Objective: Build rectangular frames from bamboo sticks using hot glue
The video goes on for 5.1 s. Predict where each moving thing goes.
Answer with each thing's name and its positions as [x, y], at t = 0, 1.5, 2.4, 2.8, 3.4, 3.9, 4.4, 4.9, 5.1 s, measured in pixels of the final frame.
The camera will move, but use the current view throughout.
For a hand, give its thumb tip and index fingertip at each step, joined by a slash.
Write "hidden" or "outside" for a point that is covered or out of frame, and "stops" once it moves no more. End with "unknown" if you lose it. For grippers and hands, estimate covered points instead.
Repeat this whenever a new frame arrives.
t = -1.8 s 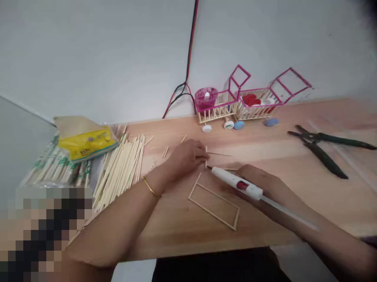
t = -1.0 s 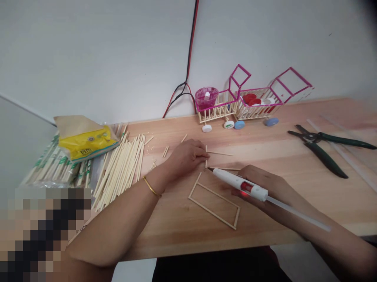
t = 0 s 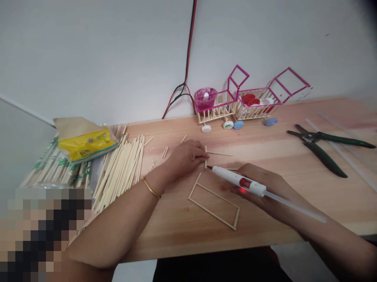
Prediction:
white hot glue gun: [240, 182] [317, 151] stops
right hand: [234, 190]/[225, 176] [325, 158]/[339, 147] [230, 167]/[227, 169] [229, 168]/[225, 169] [227, 169]/[224, 170] [228, 169]/[223, 170] [226, 168]/[221, 170] [226, 169]/[221, 170] [227, 172]/[224, 170]

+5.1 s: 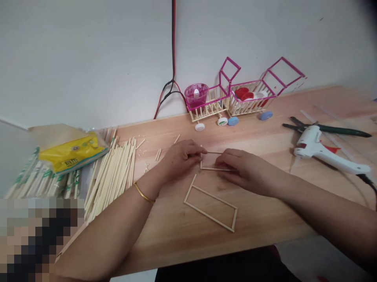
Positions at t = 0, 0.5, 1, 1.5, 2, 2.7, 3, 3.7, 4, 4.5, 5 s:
left hand: [202, 157]/[208, 154] [202, 162]/[203, 163] [201, 165]/[200, 165] [201, 165]/[200, 166] [201, 165]/[199, 166] [201, 162]/[202, 163] [201, 162]/[202, 164] [200, 163]/[201, 164] [200, 163]/[201, 164] [196, 151]/[196, 151] [194, 151]/[197, 150]
right hand: [222, 172]/[219, 170] [224, 171]/[223, 172] [221, 171]/[219, 171] [218, 170]/[217, 170] [216, 169]/[216, 171] [238, 165]/[238, 168] [238, 168]/[238, 169] [237, 171]/[239, 169] [236, 172]/[238, 169] [235, 158]/[233, 160] [222, 155]/[218, 157]

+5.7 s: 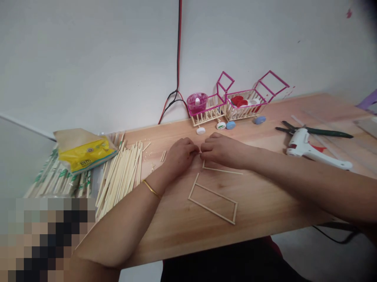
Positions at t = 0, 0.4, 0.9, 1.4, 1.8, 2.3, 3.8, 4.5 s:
short bamboo stick: [203, 161] [204, 160] [204, 160] [206, 160] [208, 157] [211, 154] [195, 136] [194, 134]
long bamboo stick: [223, 171] [223, 171] [225, 170] [225, 170] [227, 168] [228, 165] [214, 143] [213, 141]
medium bamboo stick: hidden hidden [215, 163] [215, 162] [215, 161] [214, 161] [206, 159] [207, 159]
left hand: [197, 152]/[200, 152] [196, 152]/[200, 153] [197, 153]/[200, 154] [198, 154]/[201, 155] [198, 155]/[201, 155] [200, 154]/[204, 154] [200, 144]/[197, 148] [199, 142]/[197, 146]
right hand: [203, 159]/[205, 160] [206, 158]/[206, 159] [206, 157]/[206, 157] [208, 153]/[207, 155] [211, 152]/[215, 154] [214, 147]/[214, 149] [208, 168]/[207, 170] [212, 172]/[214, 175]

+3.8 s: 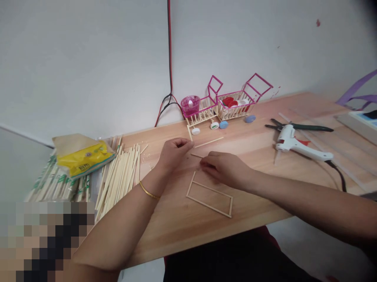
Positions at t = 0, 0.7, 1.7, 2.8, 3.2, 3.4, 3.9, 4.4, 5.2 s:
short bamboo stick: [190, 136] [189, 134] [188, 132] [202, 138] [204, 139] [204, 137] [207, 136] stops
long bamboo stick: [209, 142] [208, 140] [213, 136] [227, 142] [228, 142] [228, 142] [230, 140] stops
medium bamboo stick: [202, 157] [203, 157] [211, 159] stops
left hand: [195, 143]/[193, 147] [194, 141]/[192, 145] [195, 140]/[193, 145] [206, 146]/[203, 154] [207, 148]/[204, 155] [207, 148]/[204, 154] [208, 146]/[208, 151] [209, 149]/[207, 153] [206, 144]/[208, 152]
right hand: [204, 166]/[203, 168] [208, 169]/[210, 172] [245, 171]/[240, 165] [218, 145]/[218, 148] [217, 146]/[219, 149] [217, 146]/[219, 149] [219, 143]/[220, 146] stops

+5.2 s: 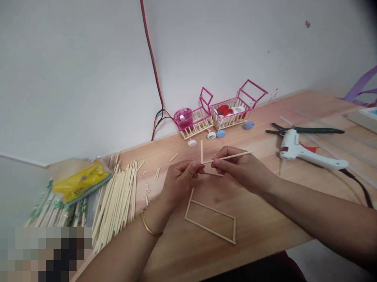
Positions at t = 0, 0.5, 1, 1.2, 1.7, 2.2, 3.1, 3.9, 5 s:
short bamboo stick: [201, 152] [201, 153] [195, 156] [194, 157] [195, 158] [195, 156] [197, 152] [197, 152] [191, 153]
long bamboo stick: [226, 157] [225, 159] [220, 157] [217, 156] [221, 157] [222, 159] [225, 162] [225, 162] [219, 156]
left hand: [199, 162]/[204, 169] [203, 165]/[204, 172] [203, 166]/[202, 168] [201, 166]/[201, 168] [203, 168]/[203, 168] [202, 166]/[201, 167] [199, 162]/[201, 164] [201, 164]/[202, 166] [200, 165]/[192, 157]
right hand: [214, 161]/[216, 165] [213, 162]/[215, 166] [212, 167]/[210, 167] [213, 166]/[208, 164] [214, 164]/[213, 163] [212, 165]/[213, 164] [212, 167]/[213, 166] [212, 167]/[213, 166] [214, 162]/[212, 158]

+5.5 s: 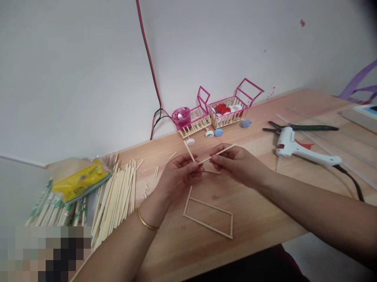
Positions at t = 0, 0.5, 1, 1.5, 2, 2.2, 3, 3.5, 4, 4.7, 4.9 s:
rectangular bamboo frame: [209, 215] [209, 215] [208, 216] [211, 205] [217, 155] [211, 154] stops
short bamboo stick: [190, 152] [184, 152] [173, 149] [167, 146] [173, 149] [181, 153] [192, 156] [190, 163] [203, 167] [192, 154] [192, 152]
long bamboo stick: [216, 154] [208, 152] [195, 141] [188, 139] [197, 142] [207, 148] [217, 152] [216, 151] [215, 155] [221, 157] [219, 162]
left hand: [199, 164]/[198, 157] [196, 162]/[192, 157] [185, 156]/[181, 152] [180, 153]/[175, 150] [186, 157]/[182, 152] [194, 163]/[191, 157] [197, 164]/[199, 160] [202, 169]/[201, 165] [197, 165]/[195, 160] [199, 164]/[198, 162] [197, 164]/[195, 161]
right hand: [213, 158]/[212, 156] [209, 160]/[207, 156] [216, 209]/[218, 203] [220, 195]/[221, 197] [223, 149]/[224, 152] [213, 158]/[209, 149] [210, 160]/[208, 159] [211, 162]/[205, 156] [214, 163]/[213, 165] [213, 164]/[211, 160] [212, 169]/[209, 162]

